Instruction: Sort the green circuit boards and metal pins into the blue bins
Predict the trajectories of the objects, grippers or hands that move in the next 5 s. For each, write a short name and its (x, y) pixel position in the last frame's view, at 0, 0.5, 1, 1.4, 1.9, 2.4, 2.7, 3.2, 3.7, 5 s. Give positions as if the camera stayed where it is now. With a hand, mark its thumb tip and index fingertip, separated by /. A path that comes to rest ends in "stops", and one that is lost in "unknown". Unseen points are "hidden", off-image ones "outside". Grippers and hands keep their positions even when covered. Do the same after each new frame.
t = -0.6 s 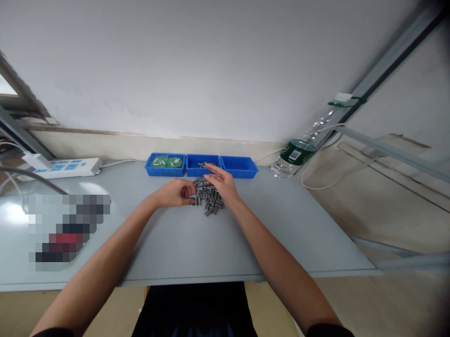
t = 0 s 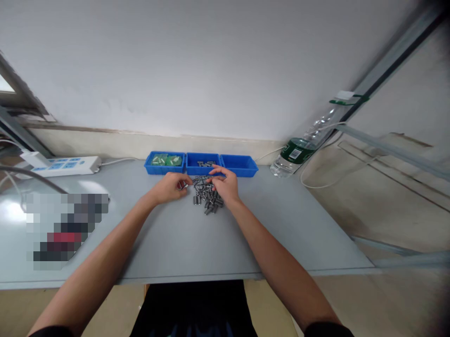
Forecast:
short metal pin: (187, 185) (196, 177) (204, 176) (201, 163) hidden hidden hidden hidden hidden hidden
short metal pin: hidden hidden hidden (193, 193) (189, 184) (195, 178) (200, 179) (203, 163) hidden hidden
short metal pin: hidden hidden hidden hidden hidden hidden hidden hidden (194, 186) (203, 164)
left hand: (184, 190)/(192, 186) (194, 180)/(193, 174) (198, 194)/(194, 187) (193, 199)/(195, 192) (189, 189)/(194, 186) (198, 182)/(193, 177) (199, 184)/(192, 182) (194, 201)/(197, 194) (192, 190)/(193, 184) (200, 208)/(203, 202)
right hand: (212, 180)/(210, 175) (202, 175)/(203, 172) (203, 176)/(203, 175) (208, 174)/(207, 164) (207, 175)/(205, 170) (197, 182)/(196, 177) (200, 181)/(201, 176) (208, 174)/(207, 167) (204, 178)/(202, 173) (209, 171)/(210, 164)

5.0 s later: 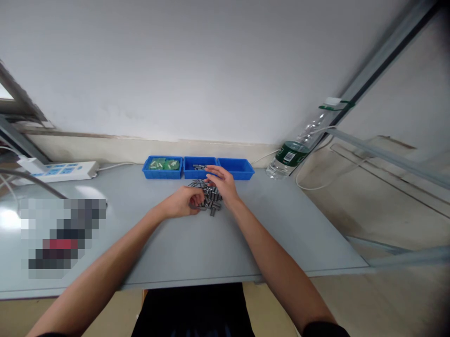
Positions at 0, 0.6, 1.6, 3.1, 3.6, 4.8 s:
short metal pin: hidden (193, 182) (199, 167) hidden hidden hidden
thin metal pin: hidden hidden hidden (206, 177) (238, 169) (238, 169)
left hand: (198, 211)/(201, 205) (191, 188)/(190, 182) (191, 197)/(191, 189) (192, 197)/(190, 189) (186, 193)/(190, 188) (185, 196)/(188, 199)
right hand: (206, 174)/(207, 167) (198, 185)/(198, 179) (202, 176)/(205, 162) (205, 176)/(204, 174) (209, 174)/(207, 173) (217, 173)/(217, 163)

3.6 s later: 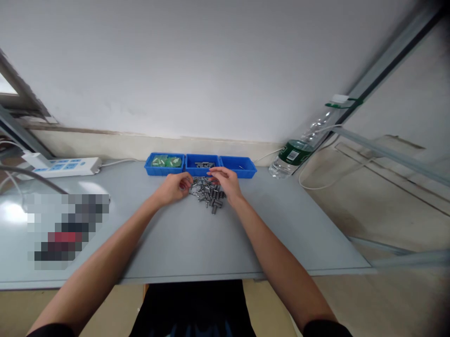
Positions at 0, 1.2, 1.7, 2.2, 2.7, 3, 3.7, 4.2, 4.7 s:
thin metal pin: hidden hidden (194, 182) (220, 170) hidden hidden hidden hidden hidden
thin metal pin: hidden hidden hidden hidden (188, 183) (196, 180) (203, 179) hidden hidden
left hand: (188, 190)/(192, 185) (187, 193)/(190, 197) (191, 184)/(192, 186) (193, 190)/(196, 187) (182, 187)/(190, 185) (191, 181)/(193, 180) (194, 200)/(195, 195) (189, 189)/(195, 188) (196, 183)/(194, 181)
right hand: (211, 172)/(209, 170) (219, 171)/(219, 161) (204, 181)/(201, 177) (220, 169)/(217, 163) (217, 172)/(215, 168) (202, 181)/(201, 179) stops

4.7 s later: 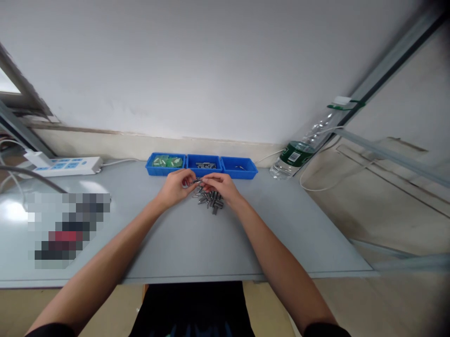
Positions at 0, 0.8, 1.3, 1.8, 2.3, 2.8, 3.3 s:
thin metal pin: (198, 182) (207, 177) hidden hidden hidden hidden hidden
thin metal pin: hidden hidden hidden hidden (198, 182) (206, 174) hidden
left hand: (197, 184)/(195, 182) (195, 188)/(195, 188) (196, 190)/(195, 188) (192, 193)/(193, 195) (198, 185)/(195, 184) (202, 197)/(197, 193) (193, 196)/(194, 199)
right hand: (202, 180)/(201, 180) (206, 177)/(206, 177) (203, 182)/(202, 179) (211, 175)/(210, 167) (202, 181)/(200, 181) (212, 170)/(209, 173) (219, 168)/(217, 163)

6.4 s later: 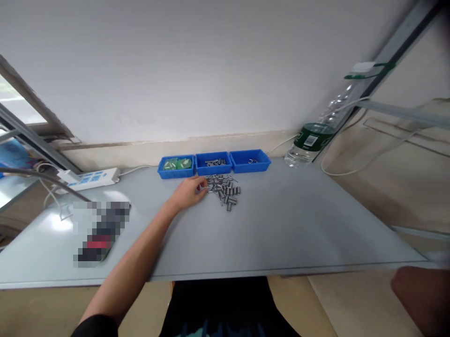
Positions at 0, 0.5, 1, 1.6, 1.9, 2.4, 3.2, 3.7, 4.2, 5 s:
short metal pin: hidden hidden hidden hidden (244, 191) (232, 179) (210, 164) hidden hidden hidden
short metal pin: hidden hidden hidden hidden hidden hidden hidden (234, 187) (226, 179) (221, 179)
left hand: (206, 189)/(207, 189) (206, 190)/(207, 190) (206, 189)/(209, 190) (216, 182)/(218, 184) (216, 185)/(218, 187) (222, 182)/(222, 183) (211, 167)/(208, 163) (208, 174)/(210, 174) (221, 182)/(221, 179) (220, 180)/(217, 178)

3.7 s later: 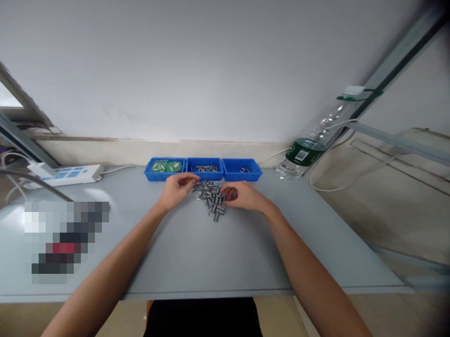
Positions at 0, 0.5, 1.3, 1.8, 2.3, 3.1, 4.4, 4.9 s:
short metal pin: (223, 196) (215, 187) (209, 187) (200, 169) hidden hidden hidden hidden
short metal pin: hidden hidden hidden hidden (223, 196) (214, 185) hidden hidden
short metal pin: hidden hidden hidden hidden hidden hidden (221, 191) (212, 187)
left hand: (197, 180)/(199, 180) (209, 189)/(210, 187) (208, 188)/(206, 185) (199, 177)/(199, 167) (201, 184)/(206, 180) (212, 188)/(212, 184) (203, 190)/(212, 191) (211, 188)/(211, 186)
right hand: (225, 204)/(220, 195) (219, 193)/(217, 187) (211, 194)/(212, 187) (222, 198)/(219, 193) (223, 204)/(219, 196) (215, 187)/(219, 183) (222, 193)/(222, 190) (214, 190)/(216, 185)

